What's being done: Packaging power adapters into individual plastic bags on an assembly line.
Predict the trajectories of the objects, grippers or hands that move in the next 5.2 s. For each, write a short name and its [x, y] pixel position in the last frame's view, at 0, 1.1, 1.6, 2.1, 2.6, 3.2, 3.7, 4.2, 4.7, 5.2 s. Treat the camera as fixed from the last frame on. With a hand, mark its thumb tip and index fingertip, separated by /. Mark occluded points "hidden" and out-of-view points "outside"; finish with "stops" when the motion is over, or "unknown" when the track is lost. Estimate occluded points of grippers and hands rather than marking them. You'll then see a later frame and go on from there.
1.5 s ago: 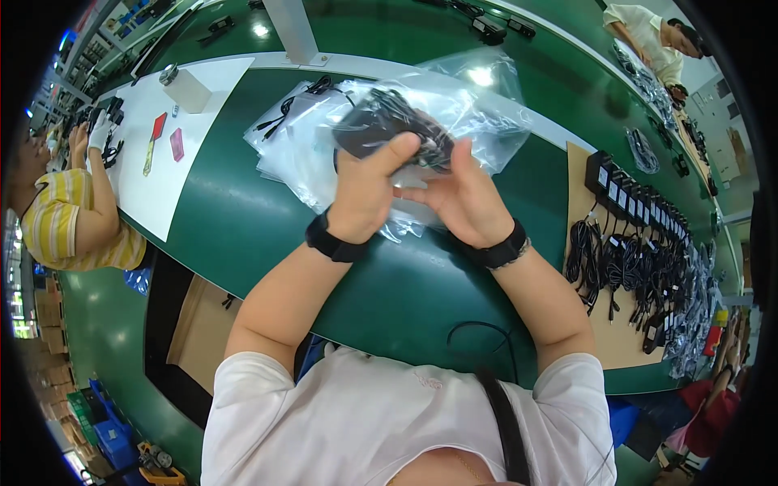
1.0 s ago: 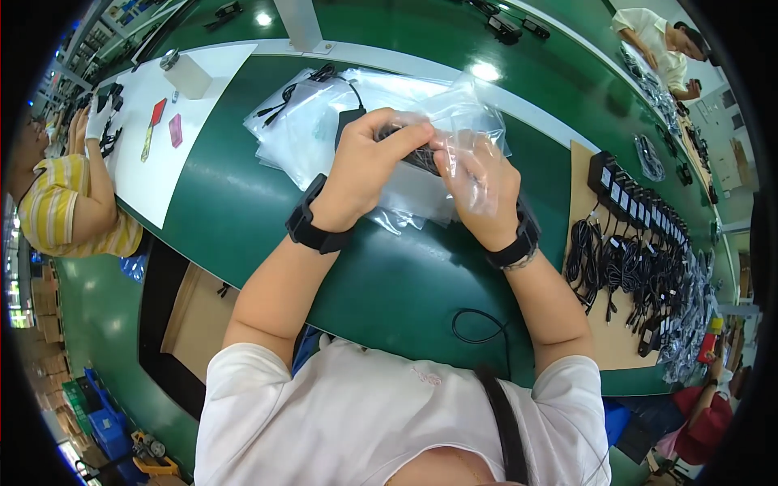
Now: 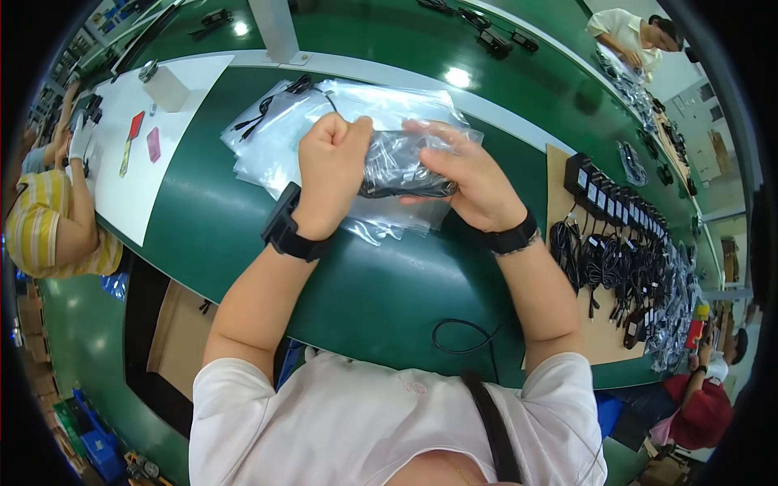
black power adapter in clear bag: [407, 164] [637, 167] stops
black power adapter with cable: [492, 43] [527, 23] [464, 101] [275, 43] [411, 108] [327, 86] [366, 96] [570, 79] [599, 98] [581, 86]
left hand: [367, 116]/[346, 140] [327, 142]/[319, 140] [455, 118]/[457, 73] [285, 19]/[291, 12] [445, 124]/[410, 98] [402, 99]/[326, 55] [429, 109]/[391, 86] [428, 192]/[414, 150] [354, 150]/[357, 153] [360, 173]/[349, 179]
right hand: [441, 140]/[425, 120] [517, 23]/[529, 16] [507, 121]/[462, 24] [462, 82]/[450, 61] [472, 86]/[461, 37] [435, 101]/[399, 126] [426, 108]/[394, 101] [559, 79]/[558, 66] [655, 111]/[648, 76] [617, 83]/[622, 58]

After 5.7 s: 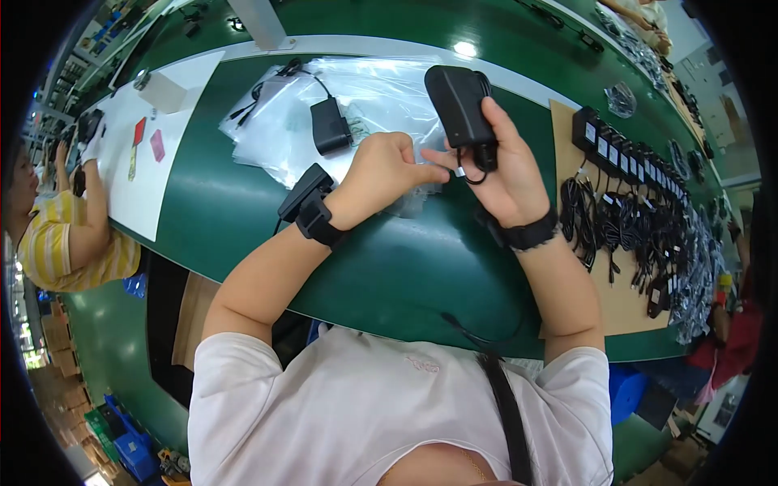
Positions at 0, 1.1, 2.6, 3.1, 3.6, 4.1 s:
black power adapter with cable: [461, 107] [439, 102] [376, 65] [359, 70] [350, 70] [357, 64]
clear plastic bag: [413, 182] [418, 84] [429, 79] [412, 84] [393, 85] [407, 69]
left hand: [437, 172]/[396, 170] [434, 123]/[438, 105] [377, 53]/[401, 53] [385, 71]/[392, 64] [383, 74]/[387, 61] [383, 69]/[391, 57]
right hand: [490, 101]/[458, 108] [455, 93]/[441, 105] [391, 84]/[405, 50] [390, 88]/[398, 48] [385, 93]/[393, 43] [433, 83]/[411, 50]

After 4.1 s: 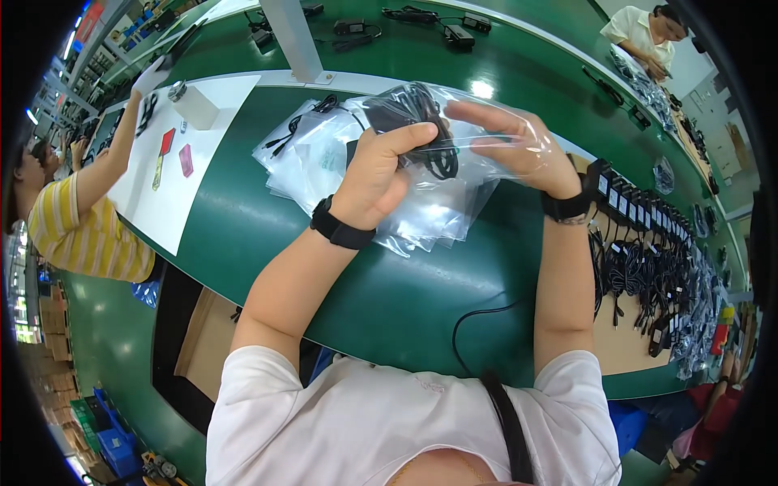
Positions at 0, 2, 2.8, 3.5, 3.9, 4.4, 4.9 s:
black power adapter with cable: [404, 118] [434, 128] [412, 149] [544, 76] [583, 103] [619, 134] [619, 134]
clear plastic bag: [450, 128] [454, 106] [415, 138] [541, 76] [582, 103] [619, 134] [619, 134]
black power adapter with cable: [458, 36] [458, 36] [458, 36] [458, 36] [499, 41] outside [475, 74]
left hand: [428, 125]/[435, 114] [419, 136]/[411, 98] [394, 122]/[398, 124] [343, 117]/[344, 128] [329, 144]/[323, 146] [327, 143]/[323, 142] [490, 67]/[513, 90]
right hand: [473, 145]/[454, 109] [464, 117]/[455, 105] [438, 127]/[419, 147] [556, 84]/[546, 76] [525, 63]/[538, 48] outside [541, 67]/[492, 9]

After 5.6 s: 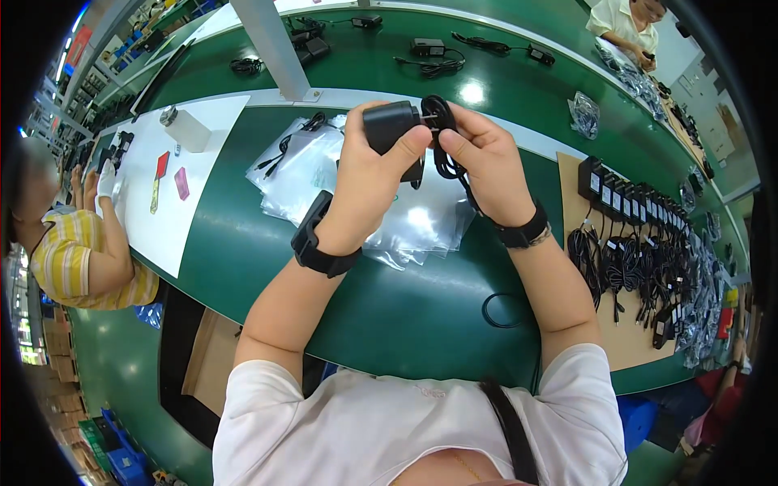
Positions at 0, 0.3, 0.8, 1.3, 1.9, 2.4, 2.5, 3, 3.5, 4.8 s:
black power adapter with cable: [391, 126] [381, 129] [304, 162] [398, 152] [378, 142] [557, 124] [593, 141] [607, 121] [569, 75] [423, 192]
clear plastic bag: hidden hidden hidden hidden hidden hidden hidden [441, 176] [418, 196] [416, 225]
left hand: [426, 130]/[395, 110] [425, 132]/[382, 110] [396, 150]/[317, 120] [442, 169]/[395, 129] [425, 149]/[404, 128] [459, 205]/[428, 153] [457, 222]/[426, 182] [439, 198]/[416, 192] [416, 202]/[402, 208] [414, 178]/[413, 186]
right hand: [440, 136]/[427, 106] [423, 160]/[424, 107] [415, 149]/[394, 165] [465, 118]/[433, 120] [425, 158]/[418, 164] [518, 111]/[521, 77] [574, 97]/[558, 72] [628, 104]/[615, 80] [565, 97]/[571, 67] [457, 169]/[438, 169]

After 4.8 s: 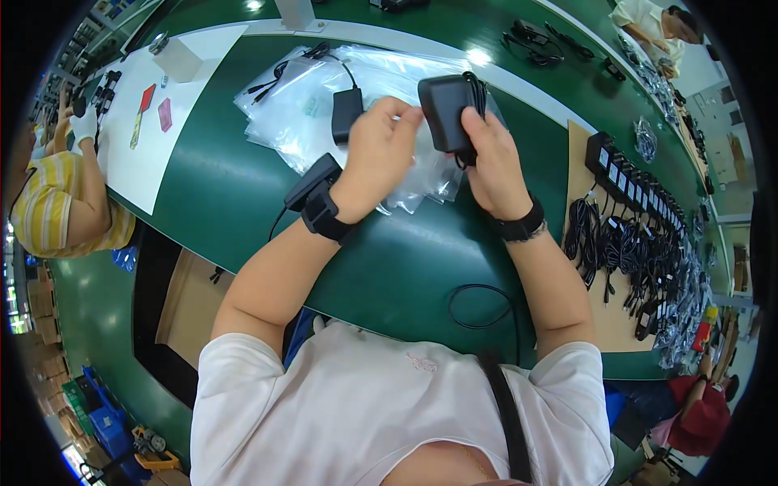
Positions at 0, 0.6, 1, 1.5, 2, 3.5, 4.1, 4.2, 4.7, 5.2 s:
black power adapter with cable: [450, 112] [454, 85] [457, 66] [452, 62] [407, 76] [413, 97] [417, 102] [418, 106] [533, 35] [573, 79]
clear plastic bag: [419, 164] [408, 121] [441, 38] [491, 79] [456, 100] [433, 80] [423, 77] [423, 82] [533, 35] [573, 79]
black power adapter with cable: [530, 34] [530, 34] [530, 34] [530, 34] [530, 34] [530, 34] [530, 34] [530, 34] [530, 34] [592, 57]
left hand: [424, 113]/[420, 123] [439, 125]/[428, 123] [503, 120]/[496, 110] [476, 55]/outside [427, 72]/[437, 68] [414, 82]/[405, 66] [392, 69]/[400, 77] [384, 74]/[386, 80] [350, 69]/[343, 63] [325, 74]/[320, 67]
right hand: [475, 109]/[451, 107] [416, 160]/[424, 138] [467, 84]/[493, 53] [472, 74]/[476, 39] [425, 101]/[449, 52] [446, 86]/[436, 82] [447, 84]/[423, 80] [442, 85]/[420, 75] [544, 51]/[535, 40] [593, 69]/[593, 53]

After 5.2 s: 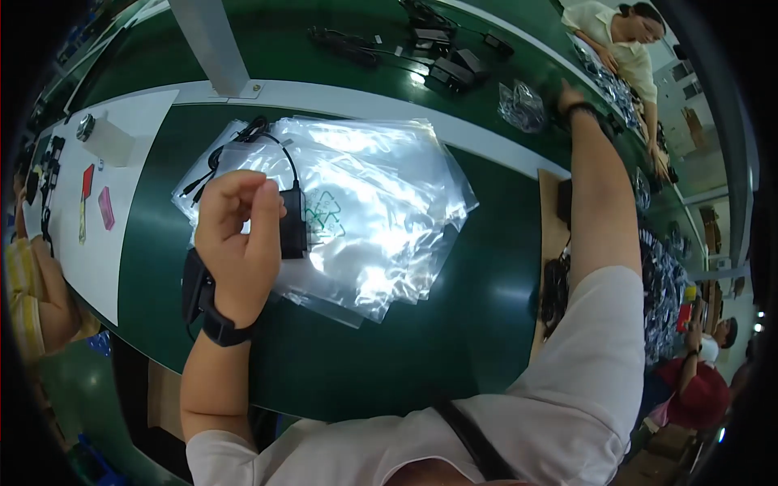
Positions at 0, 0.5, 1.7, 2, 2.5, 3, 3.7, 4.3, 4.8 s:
black power adapter with cable: [562, 92] [633, 73] [362, 360] [256, 241] [204, 199] [366, 271] [361, 305] [317, 311] [340, 289]
left hand: [268, 193]/[260, 183] [276, 203]/[269, 193] [365, 205]/[324, 140] [267, 151]/[241, 119] [256, 156]/[209, 107] [398, 247]/[368, 182] [400, 238]/[382, 196] [307, 173]/[329, 168] [364, 205]/[361, 176]
right hand: [555, 92]/[553, 74] [609, 73]/[621, 59] [463, 175]/[432, 152] [431, 166]/[372, 178] [422, 240]/[377, 223] [409, 212]/[409, 182] [404, 203]/[408, 171] [437, 167]/[440, 130] [388, 202]/[381, 150]

